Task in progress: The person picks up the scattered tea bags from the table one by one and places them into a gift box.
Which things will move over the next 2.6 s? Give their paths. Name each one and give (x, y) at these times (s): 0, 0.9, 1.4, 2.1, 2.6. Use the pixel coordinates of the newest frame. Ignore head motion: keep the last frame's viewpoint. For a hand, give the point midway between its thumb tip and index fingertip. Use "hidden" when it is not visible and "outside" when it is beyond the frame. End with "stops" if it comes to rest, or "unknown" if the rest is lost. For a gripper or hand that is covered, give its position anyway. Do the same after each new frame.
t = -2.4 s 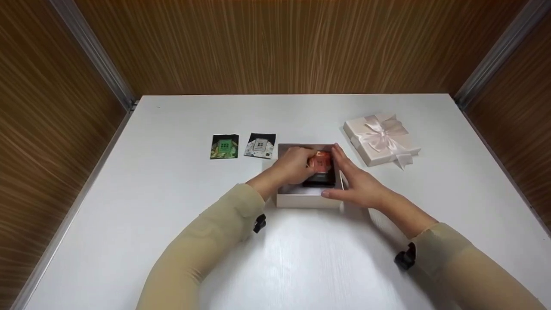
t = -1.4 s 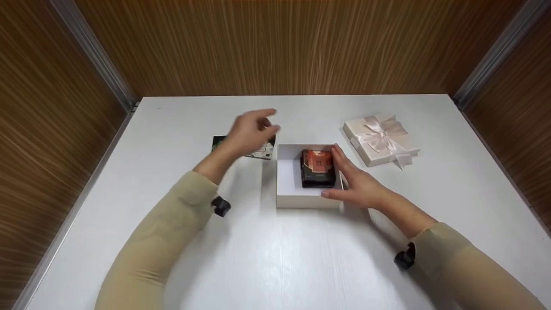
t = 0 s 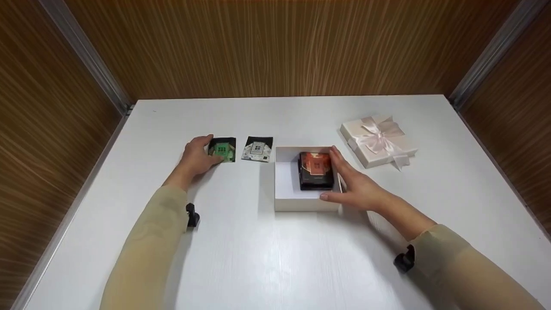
green and black tea bag: (222, 150) (220, 153) (217, 153) (214, 152) (242, 132)
left hand: (222, 144) (223, 148) (220, 147) (216, 143) (244, 124)

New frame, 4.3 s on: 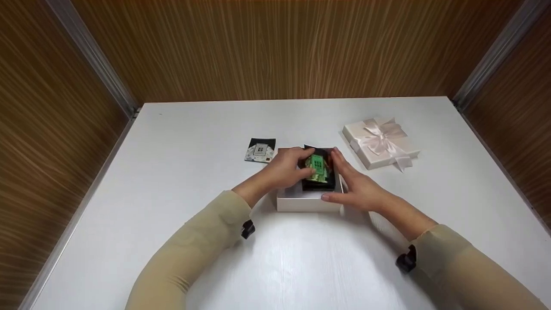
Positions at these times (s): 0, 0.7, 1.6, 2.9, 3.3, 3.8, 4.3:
left hand: (320, 158) (322, 161) (321, 157) (260, 139) (259, 141) (261, 142) (261, 147)

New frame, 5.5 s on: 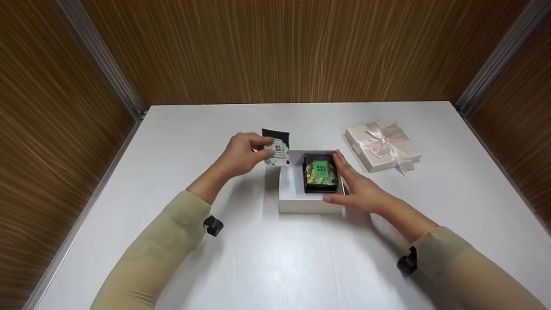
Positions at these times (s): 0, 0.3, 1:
white and black tea bag: (275, 147) (296, 154) (317, 164)
left hand: (279, 145) (298, 151) (318, 159)

